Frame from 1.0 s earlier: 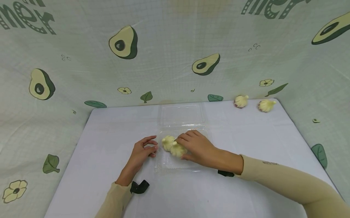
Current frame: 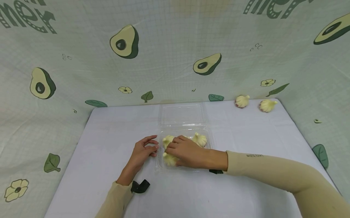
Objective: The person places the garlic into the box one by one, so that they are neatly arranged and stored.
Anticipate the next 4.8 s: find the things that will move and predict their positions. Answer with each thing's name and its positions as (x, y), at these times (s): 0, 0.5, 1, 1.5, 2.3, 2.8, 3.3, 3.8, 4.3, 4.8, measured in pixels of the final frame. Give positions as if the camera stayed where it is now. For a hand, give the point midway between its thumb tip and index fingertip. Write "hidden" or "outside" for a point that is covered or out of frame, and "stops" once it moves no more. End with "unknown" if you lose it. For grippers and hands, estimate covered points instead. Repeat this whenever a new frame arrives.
right hand: (172, 161) (171, 161) (170, 162) (170, 161) (176, 151) (205, 128) (233, 114) (248, 106) (250, 104) (248, 101)

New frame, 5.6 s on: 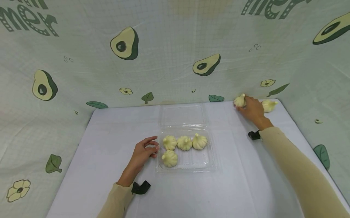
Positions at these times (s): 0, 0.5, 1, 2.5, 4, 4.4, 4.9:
white garlic bulb: (240, 102) (239, 103) (232, 109) (191, 152) (186, 159) stops
right hand: (245, 102) (244, 104) (238, 111) (194, 155) (188, 162) stops

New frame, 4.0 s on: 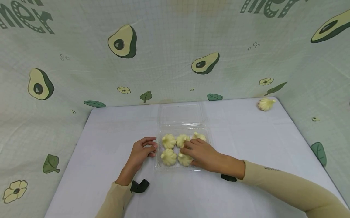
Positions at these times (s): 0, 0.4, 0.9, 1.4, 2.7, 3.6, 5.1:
white garlic bulb: (266, 104) (266, 104) (266, 104) (266, 104) (266, 104) (266, 104) (257, 106)
right hand: (187, 161) (187, 161) (188, 160) (206, 145) (261, 118) (274, 104) (262, 106)

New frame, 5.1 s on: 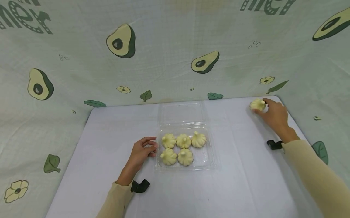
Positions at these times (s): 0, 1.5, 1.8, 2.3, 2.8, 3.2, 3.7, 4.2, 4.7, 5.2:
white garlic bulb: (258, 105) (207, 139) (204, 147) (201, 153) (200, 156) stops
right hand: (263, 105) (211, 142) (206, 149) (202, 154) (203, 155) (203, 156) (206, 144) (213, 124) (210, 121) (208, 123)

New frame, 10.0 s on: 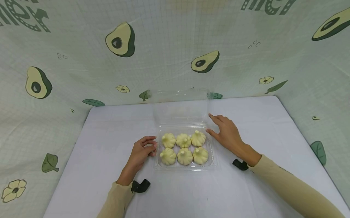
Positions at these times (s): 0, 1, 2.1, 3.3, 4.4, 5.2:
clear plastic clamshell box: (184, 136) (184, 143) (184, 146) (185, 147) (184, 142) (184, 140)
left hand: (157, 143) (156, 143) (154, 139) (156, 142) (156, 137) (156, 134)
right hand: (210, 123) (213, 131) (213, 131) (213, 132) (218, 154) (215, 162)

